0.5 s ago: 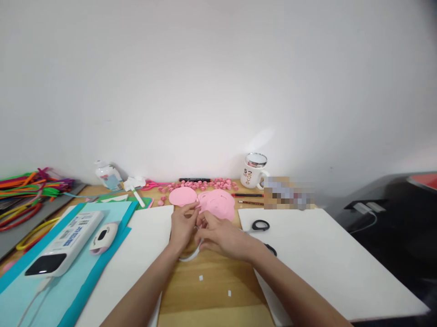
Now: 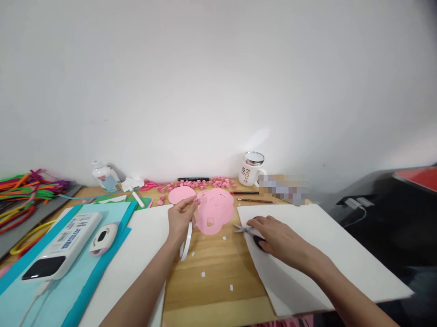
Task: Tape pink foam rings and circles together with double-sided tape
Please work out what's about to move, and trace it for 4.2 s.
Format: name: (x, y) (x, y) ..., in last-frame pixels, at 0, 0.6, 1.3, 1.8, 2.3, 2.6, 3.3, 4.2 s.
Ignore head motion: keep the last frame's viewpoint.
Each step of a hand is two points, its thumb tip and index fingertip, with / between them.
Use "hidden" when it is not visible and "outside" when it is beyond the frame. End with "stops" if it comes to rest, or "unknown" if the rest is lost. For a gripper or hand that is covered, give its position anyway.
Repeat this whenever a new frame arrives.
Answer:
roll of double-sided tape: (186, 240) (188, 242) (189, 246) (189, 247) (189, 248) (189, 249) (192, 247) (192, 247)
black-handled scissors: (251, 233) (239, 228) (210, 248) (211, 248) (212, 248) (213, 244) hidden (260, 223)
small rolled pink flower: (198, 199) (199, 200) (201, 202) (202, 203) (206, 205) (209, 207) (208, 212) (209, 211)
left hand: (200, 202)/(197, 198) (200, 204)/(199, 199) (203, 205)/(202, 201) (204, 207)/(203, 202) (208, 209)/(207, 204) (211, 211)/(210, 206) stops
right hand: (264, 237)/(247, 229) (249, 235)/(237, 215) (212, 261)/(203, 242) (211, 265)/(214, 255) (213, 266)/(218, 255) (213, 261)/(212, 246) unknown

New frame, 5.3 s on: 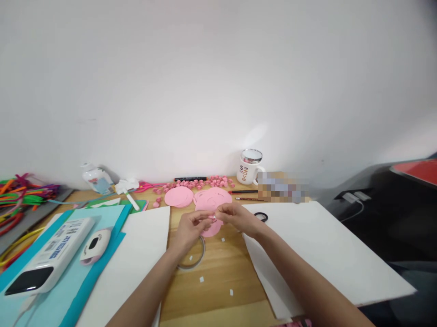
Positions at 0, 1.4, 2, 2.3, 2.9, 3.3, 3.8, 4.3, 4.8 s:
small rolled pink flower: (213, 216) (213, 217) (213, 217) (213, 217) (213, 217) (213, 219) (212, 219) (213, 219) (203, 208)
small white piece of tape backing: (216, 214) hidden hidden hidden hidden hidden hidden (215, 219) (216, 243)
left hand: (214, 220)/(215, 216) (211, 220)/(218, 217) (211, 221)/(216, 216) (211, 220)/(215, 216) (211, 221)/(216, 216) (212, 223)/(217, 218) (211, 222)/(216, 217) (212, 221)/(216, 217) (204, 212)/(203, 204)
right hand: (216, 215)/(223, 223) (216, 219)/(216, 222) (214, 217)/(215, 223) (214, 218)/(213, 223) (214, 219)/(215, 226) (215, 222)/(216, 227) (215, 222)/(214, 227) (215, 221)/(214, 226) (215, 240)/(214, 240)

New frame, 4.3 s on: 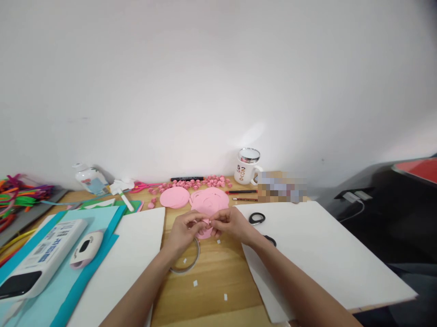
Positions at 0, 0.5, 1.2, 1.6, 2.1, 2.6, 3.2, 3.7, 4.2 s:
small rolled pink flower: (208, 222) (197, 211) (204, 216) (207, 218) (205, 220) (205, 219) (207, 216) (207, 217) (207, 221)
small white piece of tape backing: (210, 222) (211, 247) (215, 256) stops
left hand: (207, 223)/(211, 219) (198, 214)/(198, 206) (204, 220)/(204, 214) (208, 223)/(209, 219) (209, 222)/(209, 217) (209, 220)/(210, 217) (212, 221)/(211, 214) (211, 222)/(213, 218) (209, 227)/(212, 226)
right hand: (209, 224)/(209, 229) (209, 244)/(208, 244) (213, 218)/(209, 220) (214, 219)/(211, 222) (208, 225)/(205, 222) (210, 222)/(206, 221) (210, 218)/(209, 218) (209, 217)/(210, 219) (206, 224)/(209, 221)

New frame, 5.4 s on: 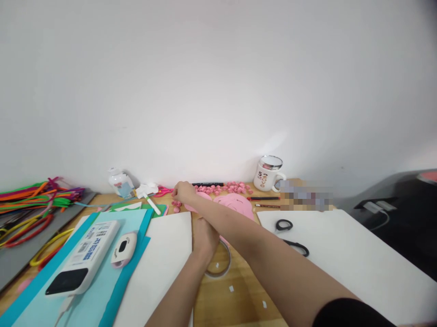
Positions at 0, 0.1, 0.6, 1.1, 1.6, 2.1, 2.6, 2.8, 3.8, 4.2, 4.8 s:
pink spiral-cut circle: (240, 231) (240, 231) (240, 231) (240, 231) (234, 230) (240, 214) (242, 222) (242, 221) (240, 237) (239, 237) (242, 240)
right hand: (176, 198)/(174, 196) (175, 196)/(173, 194) (221, 207)/(218, 209) (236, 255)/(226, 252) (234, 232)/(236, 224) (241, 213)/(241, 203) (239, 217)/(236, 211) (241, 214)/(237, 205) (237, 217)/(234, 218) (241, 211)/(231, 218) (239, 217)/(234, 220)

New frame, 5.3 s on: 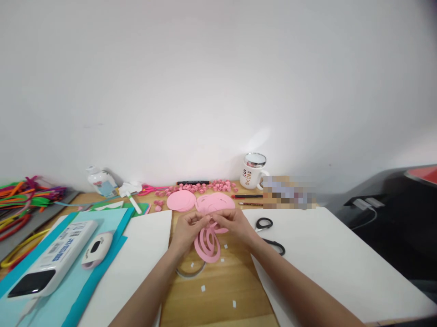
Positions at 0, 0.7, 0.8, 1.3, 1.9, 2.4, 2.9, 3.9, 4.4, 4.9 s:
right hand: (213, 217)/(208, 219) (215, 219)/(212, 211) (216, 218)/(212, 209) (217, 217)/(215, 209) (215, 221)/(218, 211) (216, 224)/(214, 211) (219, 215)/(216, 209) (216, 223)/(218, 220) stops

